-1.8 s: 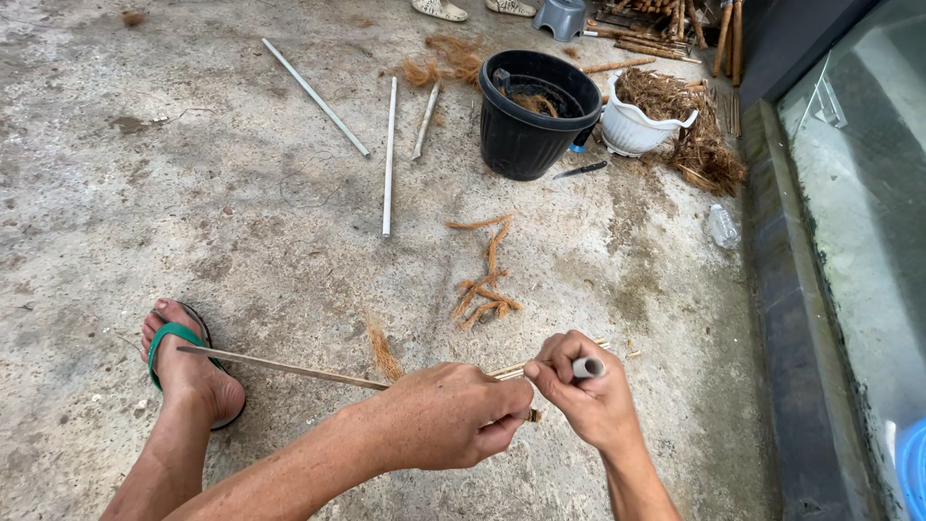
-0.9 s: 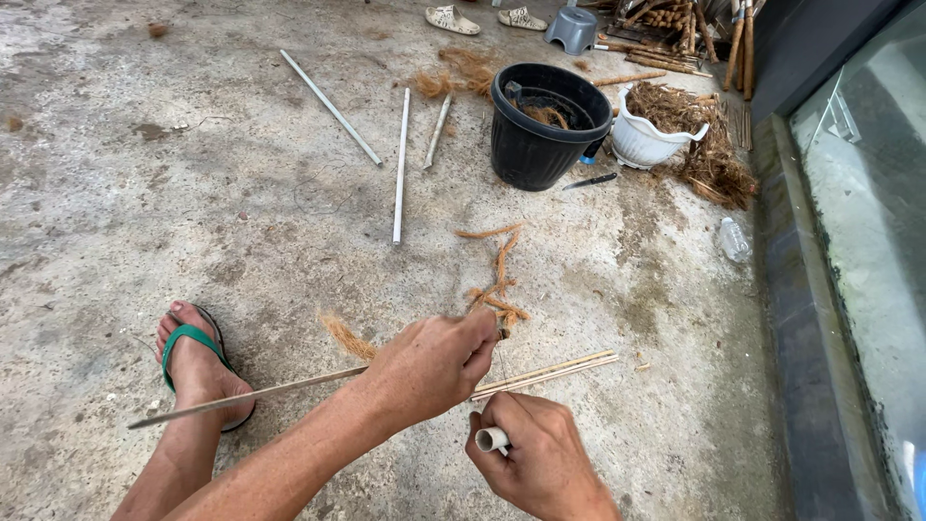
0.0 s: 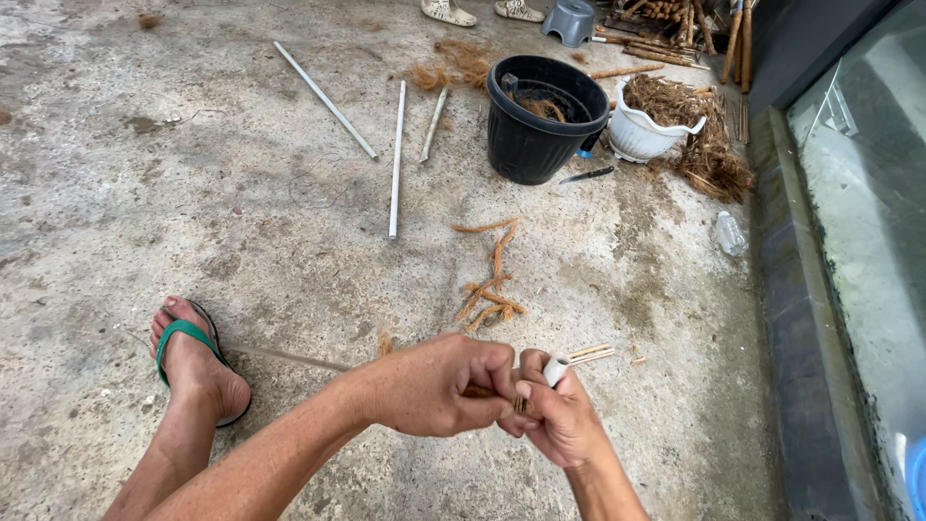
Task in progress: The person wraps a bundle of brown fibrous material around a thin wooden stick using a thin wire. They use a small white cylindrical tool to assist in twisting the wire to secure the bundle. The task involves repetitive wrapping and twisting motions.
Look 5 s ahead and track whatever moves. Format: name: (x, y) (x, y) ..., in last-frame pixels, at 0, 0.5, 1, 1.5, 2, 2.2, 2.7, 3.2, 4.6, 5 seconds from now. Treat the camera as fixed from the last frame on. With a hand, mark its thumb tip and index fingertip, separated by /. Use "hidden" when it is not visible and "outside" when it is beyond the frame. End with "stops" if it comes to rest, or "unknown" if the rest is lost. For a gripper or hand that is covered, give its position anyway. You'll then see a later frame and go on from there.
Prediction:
thin wooden stick with brown fiber wired on: (344, 368) (373, 379) (349, 385) (323, 372) (349, 373) (366, 379) (374, 379) (401, 341) (652, 371) (704, 454)
short white plastic tube: (554, 372) (547, 368) (514, 407) (477, 452) (548, 455) (587, 431) (571, 357) (548, 393) (826, 258) outside
left hand: (503, 412)/(490, 407) (496, 359)/(485, 353) (488, 340)/(476, 341) (458, 313)/(454, 326) (489, 385)/(493, 390) (499, 415)/(506, 423) (505, 416)/(509, 422) (481, 306)/(472, 307) (666, 278)/(663, 279) (743, 362)/(738, 341)
right hand: (521, 385)/(544, 389) (522, 373)/(533, 385) (484, 391)/(500, 411) (459, 427)/(484, 440) (526, 411)/(551, 431) (543, 385)/(574, 408) (528, 360)/(552, 372) (505, 367)/(520, 393) (754, 274)/(727, 266) (856, 352)/(813, 327)

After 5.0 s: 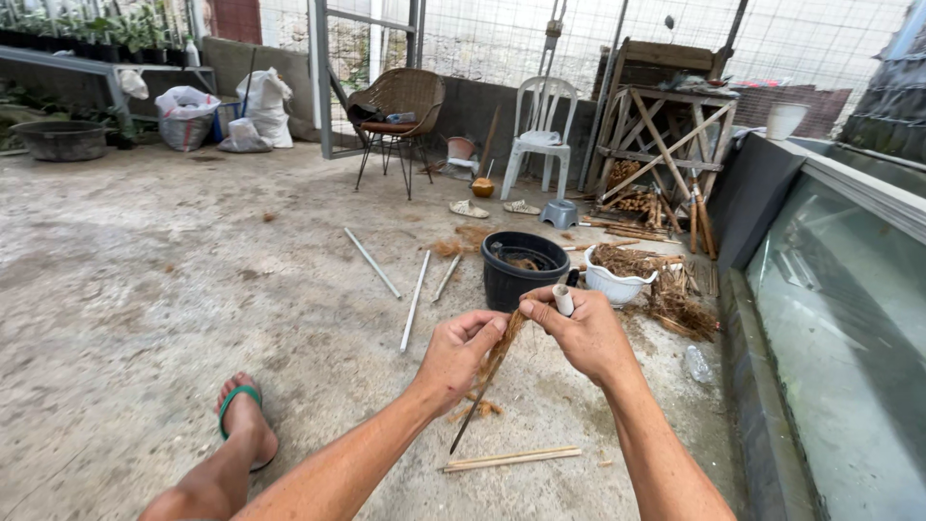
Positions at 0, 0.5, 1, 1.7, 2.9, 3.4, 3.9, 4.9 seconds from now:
thin wooden stick with brown fiber wired on: (489, 370) (483, 389) (451, 383) (414, 412) (405, 428) (410, 428) (405, 425) (399, 428)
short white plastic tube: (563, 300) (564, 305) (524, 319) (479, 369) (465, 385) (466, 389) (462, 389) (469, 387)
left hand: (501, 324)/(511, 324) (495, 351)/(508, 323) (478, 367)/(474, 349) (419, 395)/(423, 388) (420, 397)/(424, 394) (421, 402)/(430, 400) (423, 400)/(434, 406) (425, 394)/(425, 400)
right hand: (525, 307)/(524, 307) (522, 314)/(521, 314) (487, 321)/(487, 326) (448, 369)/(447, 375) (434, 386)/(434, 385) (434, 390)/(433, 389) (431, 389)/(427, 389) (437, 386)/(436, 383)

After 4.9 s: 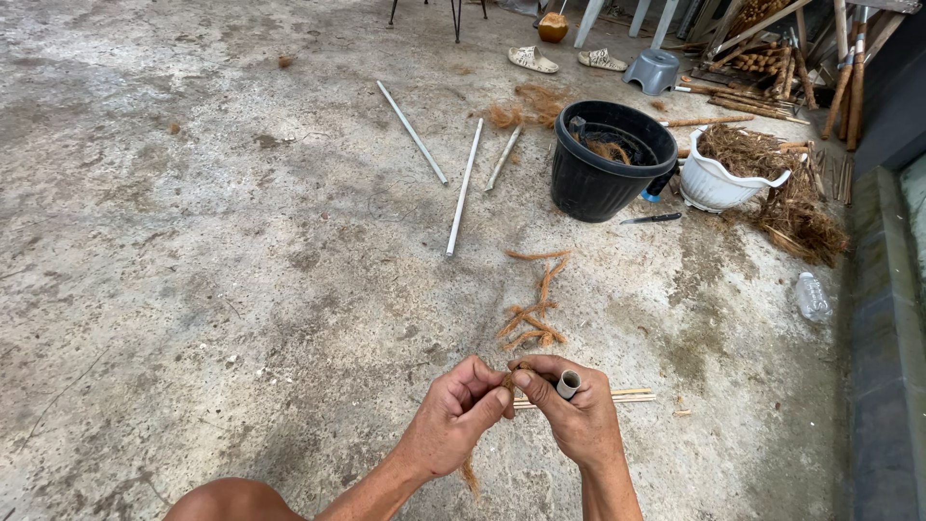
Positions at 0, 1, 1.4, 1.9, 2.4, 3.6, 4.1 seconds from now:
thin wooden stick with brown fiber wired on: (466, 437) (462, 437) (461, 442) (454, 435) (459, 441) (451, 436) (441, 435)
short white plastic tube: (569, 384) (566, 382) (564, 383) (586, 379) (581, 389) (570, 401) (586, 393)
left hand: (504, 393)/(503, 398) (505, 387)/(504, 375) (501, 389)/(507, 386) (487, 371)/(493, 377) (492, 382)/(494, 388) (498, 385)/(503, 382) (488, 363)/(489, 370)
right hand: (521, 378)/(517, 367) (518, 377)/(513, 366) (517, 377)/(514, 364) (539, 370)/(528, 350) (528, 386)/(524, 375) (513, 392)/(516, 377) (535, 372)/(528, 352)

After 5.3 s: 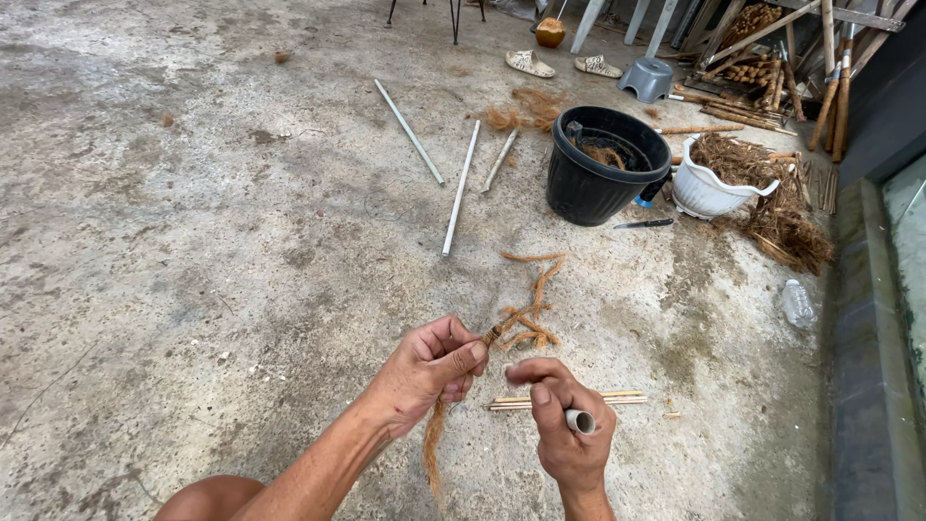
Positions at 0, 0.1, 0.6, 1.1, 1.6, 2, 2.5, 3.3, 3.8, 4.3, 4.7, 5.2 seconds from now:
thin wooden stick with brown fiber wired on: (422, 405) (416, 405) (410, 393) (391, 388) (341, 370) (318, 361) (307, 359) (363, 392) (366, 398) (333, 385) (312, 383) (314, 388)
short white plastic tube: (580, 421) (581, 423) (578, 402) (545, 429) (519, 428) (466, 453) (474, 464) (567, 429) (559, 385) (503, 403) (446, 467) (457, 471)
left hand: (481, 346)/(475, 356) (478, 340)/(470, 349) (472, 326)/(466, 336) (466, 326)/(465, 332) (454, 317)/(451, 321) (440, 318)/(434, 322) (433, 342)/(434, 345) (490, 458)/(479, 456) (498, 453)/(483, 451) (452, 361)/(448, 358) (433, 352)/(426, 353) (432, 375)/(440, 381)
right hand: (538, 385)/(538, 415) (540, 386)/(543, 415) (539, 387)/(556, 428) (509, 407)/(532, 442) (487, 397)/(502, 427) (447, 420)/(469, 441) (459, 426)/(478, 442) (524, 394)/(551, 420) (512, 386)/(537, 402) (478, 394)/(492, 422) (426, 445)/(452, 468) (463, 451)/(474, 453)

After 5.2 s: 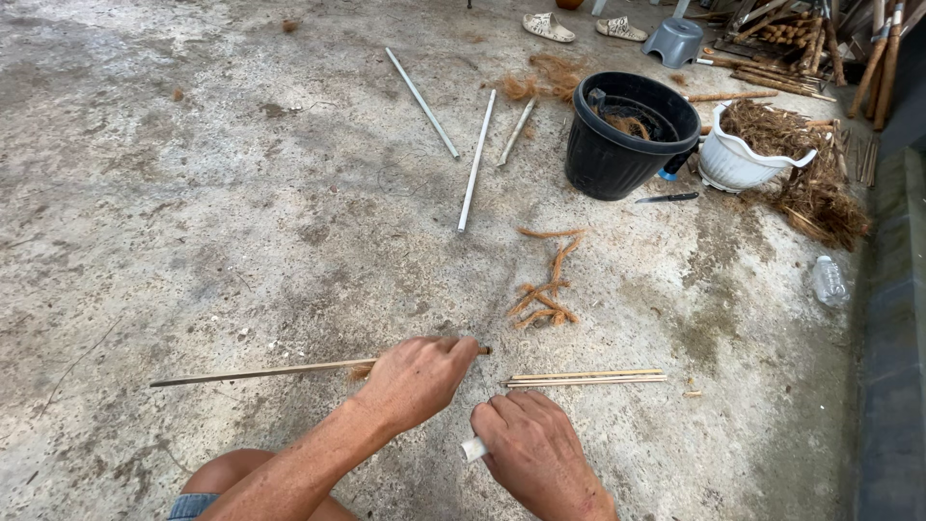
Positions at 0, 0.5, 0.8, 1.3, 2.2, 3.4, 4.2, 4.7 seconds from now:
thin wooden stick with brown fiber wired on: (330, 365) (359, 371) (374, 383) (366, 384) (348, 375) (388, 394) (353, 364) (319, 356)
short white plastic tube: (475, 449) (536, 420) (573, 387) (514, 374) (463, 441) (540, 374) (495, 423) (475, 455)
left hand: (448, 353)/(456, 358) (483, 410)/(471, 410) (498, 435)/(484, 435) (480, 396)/(477, 390) (459, 351)/(463, 357) (494, 376)/(491, 372) (453, 306)/(444, 310) (421, 300)/(419, 307)
right hand: (481, 429)/(491, 432) (514, 399)/(533, 412) (529, 386)/(554, 401) (504, 375)/(518, 395) (455, 424)/(474, 430) (511, 375)/(526, 391) (465, 402)/(493, 428) (457, 418)/(486, 444)

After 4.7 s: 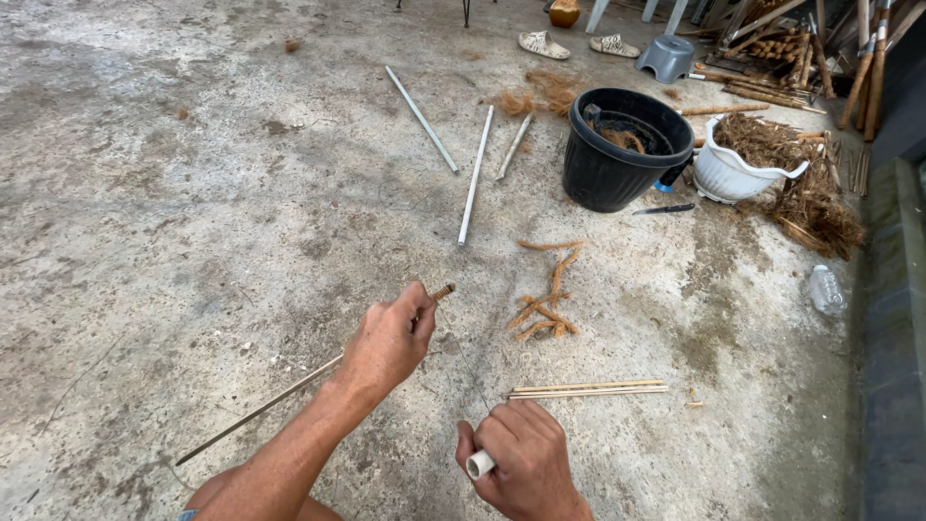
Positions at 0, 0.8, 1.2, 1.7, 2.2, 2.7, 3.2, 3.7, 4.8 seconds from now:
thin wooden stick with brown fiber wired on: (326, 368) (383, 400) (409, 420) (399, 390) (339, 372) (337, 372) (376, 395) (415, 416) (453, 416)
short white plastic tube: (480, 465) (589, 450) (602, 406) (562, 376) (517, 404) (481, 477) (563, 444) (584, 377) (616, 412)
left hand: (425, 311)/(424, 318) (504, 442)/(497, 449) (510, 486)/(506, 485) (502, 396)/(500, 396) (428, 307)/(424, 307) (438, 334)/(442, 347) (483, 426)/(481, 437) (509, 454)/(504, 457) (535, 401)/(527, 379)
right hand: (462, 428)/(491, 453) (554, 391)/(580, 421) (561, 375)/(589, 402) (529, 372)/(548, 388) (486, 392)/(505, 427) (466, 433)/(489, 459) (533, 398)/(560, 425) (535, 375)/(565, 391) (550, 392)/(547, 372)

